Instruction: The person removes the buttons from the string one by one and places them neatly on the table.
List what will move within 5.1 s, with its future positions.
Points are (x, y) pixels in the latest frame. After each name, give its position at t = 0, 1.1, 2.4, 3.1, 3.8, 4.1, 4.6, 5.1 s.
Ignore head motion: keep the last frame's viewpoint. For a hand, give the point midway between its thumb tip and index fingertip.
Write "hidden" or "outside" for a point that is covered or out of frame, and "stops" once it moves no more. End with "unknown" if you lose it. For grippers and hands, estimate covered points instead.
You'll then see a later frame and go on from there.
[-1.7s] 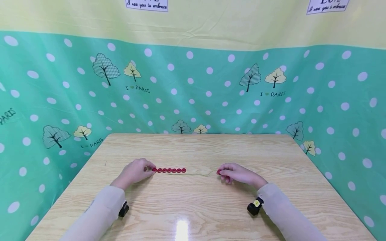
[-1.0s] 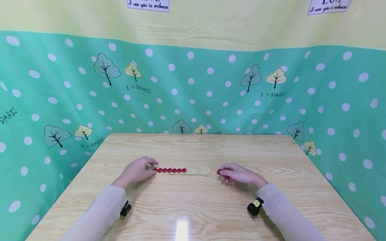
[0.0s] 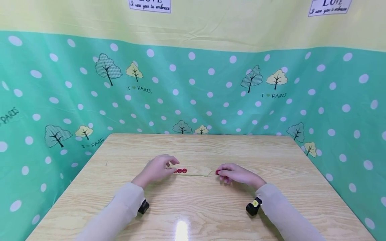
red button: hidden hidden (216, 172) (214, 170) (210, 170) (207, 169) (202, 167) (199, 166)
thin yellow-green string: (197, 175) (211, 173) (172, 175) (170, 176) (214, 172) (213, 172) (208, 172) (204, 171)
left hand: (174, 168) (208, 173) (215, 174) (212, 173) (209, 173) (206, 172) (201, 170) (198, 169)

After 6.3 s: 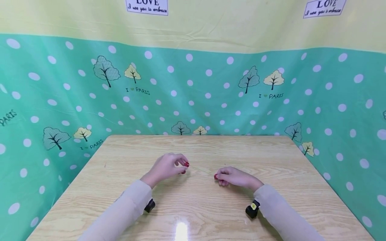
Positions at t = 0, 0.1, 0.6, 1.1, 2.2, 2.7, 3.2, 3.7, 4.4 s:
red button: (187, 164) (186, 163) (183, 162) (178, 162) (167, 161) (163, 162) (160, 163) (157, 164) (153, 166)
thin yellow-green string: (198, 171) (198, 171) (197, 171) (196, 170) (191, 169) (190, 170) (189, 171) stops
left hand: (185, 168) (184, 167) (181, 166) (176, 165) (165, 164) (161, 165) (156, 166) (153, 168) (150, 169)

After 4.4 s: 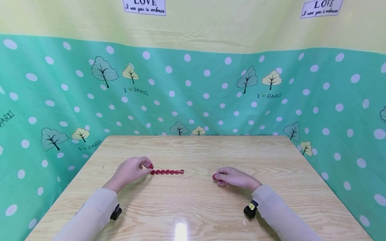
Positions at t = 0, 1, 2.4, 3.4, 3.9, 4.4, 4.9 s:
thin yellow-green string: (185, 173) (183, 178) (183, 178) (186, 178) (196, 178) (206, 177) (170, 174)
left hand: (148, 169) (144, 174) (146, 173) (169, 172) (186, 172) (202, 175) (212, 177)

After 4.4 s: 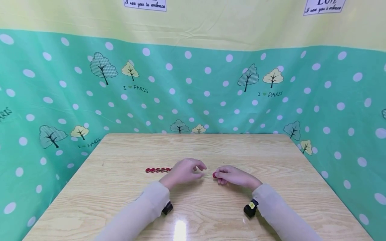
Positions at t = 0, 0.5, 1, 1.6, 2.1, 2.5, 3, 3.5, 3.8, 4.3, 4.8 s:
red button: hidden (215, 174) (214, 173) (213, 172) (211, 170) (209, 169) (205, 169) (201, 167) (198, 167) (194, 165) (188, 164)
thin yellow-green string: (206, 175) (171, 172) (171, 173) (170, 172) (168, 172) (167, 172) (209, 171) (207, 169) (206, 169) (203, 167) (201, 167)
left hand: (203, 173) (212, 176) (214, 177) (212, 175) (210, 174) (208, 173) (204, 172) (200, 170) (197, 170) (193, 168) (187, 167)

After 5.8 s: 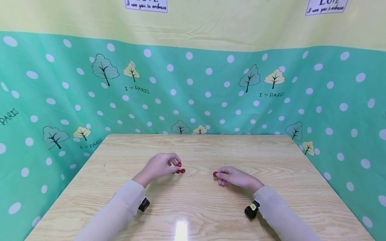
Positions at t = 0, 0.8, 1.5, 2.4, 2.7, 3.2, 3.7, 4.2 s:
red button: (179, 164) (171, 163) (166, 163) (158, 164) (156, 163) (152, 164) (147, 163) (146, 162)
thin yellow-green string: (197, 169) (193, 168) (191, 169) (188, 169) (186, 169) (184, 169) stops
left hand: (177, 167) (169, 166) (164, 166) (156, 166) (153, 166) (149, 167) (144, 166) (143, 164)

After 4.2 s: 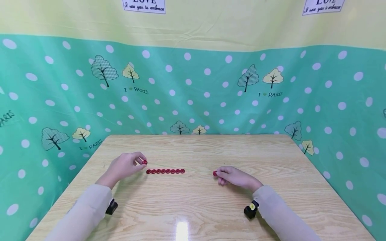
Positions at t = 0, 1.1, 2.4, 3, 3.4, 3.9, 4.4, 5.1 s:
red button: (145, 162) (144, 169) stops
thin yellow-green string: (181, 168) (184, 176) (184, 176) (184, 176) (186, 177) (193, 180) (199, 179) (165, 172)
left hand: (142, 165) (141, 172) (140, 174) (149, 170) (164, 169) (180, 169) (198, 171) (212, 170)

